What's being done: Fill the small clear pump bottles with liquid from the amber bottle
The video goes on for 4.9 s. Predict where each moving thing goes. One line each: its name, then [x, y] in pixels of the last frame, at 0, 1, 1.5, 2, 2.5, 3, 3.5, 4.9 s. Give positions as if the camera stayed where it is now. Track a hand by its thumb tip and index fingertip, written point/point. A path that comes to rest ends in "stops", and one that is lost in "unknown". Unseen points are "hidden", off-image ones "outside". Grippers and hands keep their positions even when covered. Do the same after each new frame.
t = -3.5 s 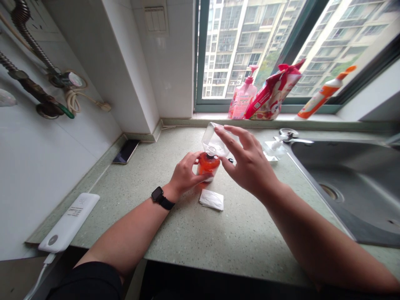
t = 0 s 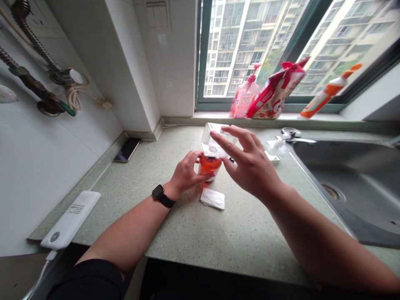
amber bottle: [209, 167] [209, 167] [209, 166] [208, 165] [208, 163] [209, 164] [193, 153] [192, 150]
small clear square bottle: [214, 140] [213, 140] [216, 139] [219, 140] [226, 142] [232, 150] [224, 156] [216, 170]
left hand: [215, 175]/[206, 158] [214, 175]/[205, 157] [214, 174]/[206, 156] [214, 174]/[205, 155] [213, 174]/[206, 154] [215, 175]/[208, 154] [198, 159]/[189, 143] [214, 182]/[209, 162]
right hand: [228, 154]/[210, 132] [228, 154]/[211, 131] [226, 154]/[218, 125] [223, 154]/[222, 123] [227, 158]/[231, 129] [232, 161]/[244, 140] [230, 162]/[229, 153] [248, 165]/[249, 158]

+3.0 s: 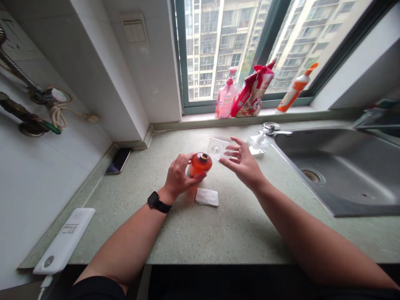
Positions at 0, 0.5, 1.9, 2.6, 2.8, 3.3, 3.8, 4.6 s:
amber bottle: [199, 165] [184, 156] [182, 154] stops
small clear square bottle: [218, 149] [212, 156] [207, 170] [206, 169] [206, 169] [205, 170] [207, 172] [211, 176]
white pump head: hidden [238, 159] [235, 160] [232, 150] [229, 156] [231, 157] [220, 165] [216, 168]
left hand: [205, 175]/[197, 155] [189, 162]/[178, 147] [206, 181]/[199, 163] [206, 180]/[200, 160] [207, 180]/[200, 160] [208, 183]/[201, 162] [210, 185]/[204, 163] [209, 185]/[205, 164]
right hand: [219, 160]/[228, 139] [218, 160]/[217, 152] [236, 161]/[237, 155] [234, 156]/[234, 153] [232, 158]/[230, 156] [235, 154]/[231, 155] [220, 169]/[220, 163] [213, 172]/[213, 161]

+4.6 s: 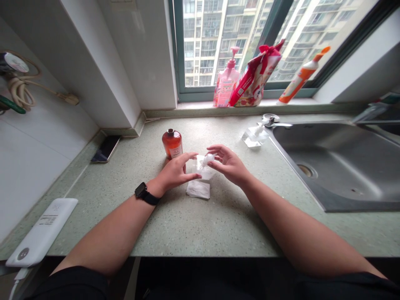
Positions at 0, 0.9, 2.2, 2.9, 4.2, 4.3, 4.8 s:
small clear square bottle: [204, 167] [201, 167] [199, 164] [198, 164] [204, 165] [203, 164] [194, 154]
white pump head: [209, 159] [201, 160] [199, 158] [199, 159] [207, 162] [205, 159] [192, 150]
left hand: [201, 177]/[198, 155] [200, 175]/[196, 158] [198, 173]/[194, 156] [197, 174]/[194, 155] [204, 179]/[198, 154] [202, 177]/[196, 152] [191, 169]/[183, 142]
right hand: [206, 164]/[206, 152] [209, 161]/[208, 147] [218, 156]/[214, 143] [211, 158]/[209, 146] [202, 169]/[204, 161] [203, 171]/[204, 155] [205, 174]/[209, 144]

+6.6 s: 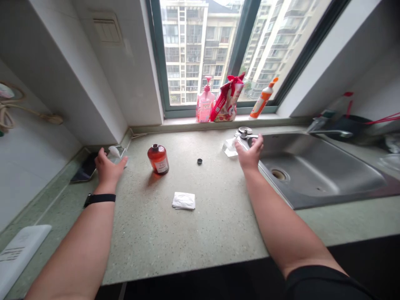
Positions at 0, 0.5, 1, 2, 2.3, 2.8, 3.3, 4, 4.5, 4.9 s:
small clear square bottle: [231, 148] [231, 148] [194, 162] [185, 177] stops
white pump head: [237, 138] [235, 141] [198, 150] [189, 168] stops
left hand: [128, 160]/[105, 149] [148, 162]/[142, 149] [183, 182]/[181, 164] [189, 187]/[183, 170] stops
right hand: [235, 144]/[257, 134] [228, 147]/[239, 143] [198, 167]/[200, 154] [183, 174]/[186, 170] [183, 175]/[185, 171] [190, 172]/[190, 170] [189, 171]/[190, 164] [189, 174]/[189, 167] [186, 175]/[187, 167] [184, 175]/[183, 170]

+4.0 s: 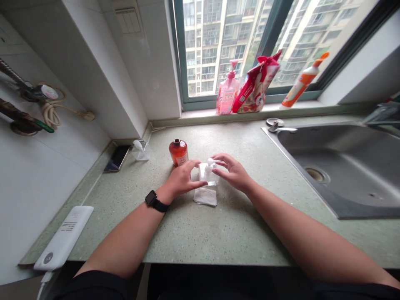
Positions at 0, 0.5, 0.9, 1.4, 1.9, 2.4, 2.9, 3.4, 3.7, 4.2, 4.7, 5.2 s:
white pump head: [211, 163] [211, 162] [210, 164] [225, 159] [232, 160] [235, 164] [233, 162] [227, 167] [230, 165] [240, 156] [240, 158] [234, 158]
right hand: [211, 170]/[210, 163] [208, 171]/[208, 163] [206, 171]/[204, 166] [219, 165]/[218, 159] [225, 168]/[227, 161] [228, 173]/[230, 164] [228, 168]/[230, 161] [226, 173]/[227, 166] [226, 170]/[225, 165] [237, 158]/[236, 156] [236, 159]/[234, 156] [235, 155]/[234, 147]

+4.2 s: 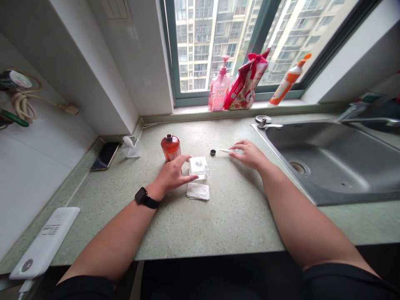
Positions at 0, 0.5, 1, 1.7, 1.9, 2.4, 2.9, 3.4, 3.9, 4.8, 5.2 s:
amber bottle: [171, 148] [171, 148] [171, 148] [171, 150] [172, 149] [174, 150] [182, 152] [182, 154] stops
small clear square bottle: [199, 167] [199, 168] [199, 168] [199, 168] [199, 169] [204, 156] [219, 122] [200, 123] [203, 133] [207, 138] [208, 138]
left hand: [196, 177]/[192, 159] [196, 177]/[192, 159] [196, 177]/[193, 159] [176, 155]/[164, 142] [175, 153]/[158, 138] [180, 159]/[169, 145] [187, 163]/[176, 147] [189, 164]/[178, 147] stops
right hand: [229, 154]/[228, 152] [228, 155]/[226, 152] [226, 151]/[225, 143] [204, 179]/[201, 162] [203, 178]/[201, 163] [204, 167]/[207, 152] [215, 138]/[222, 116] [200, 136]/[205, 118] [206, 144]/[207, 124] [211, 148]/[204, 130] [211, 148]/[203, 130]

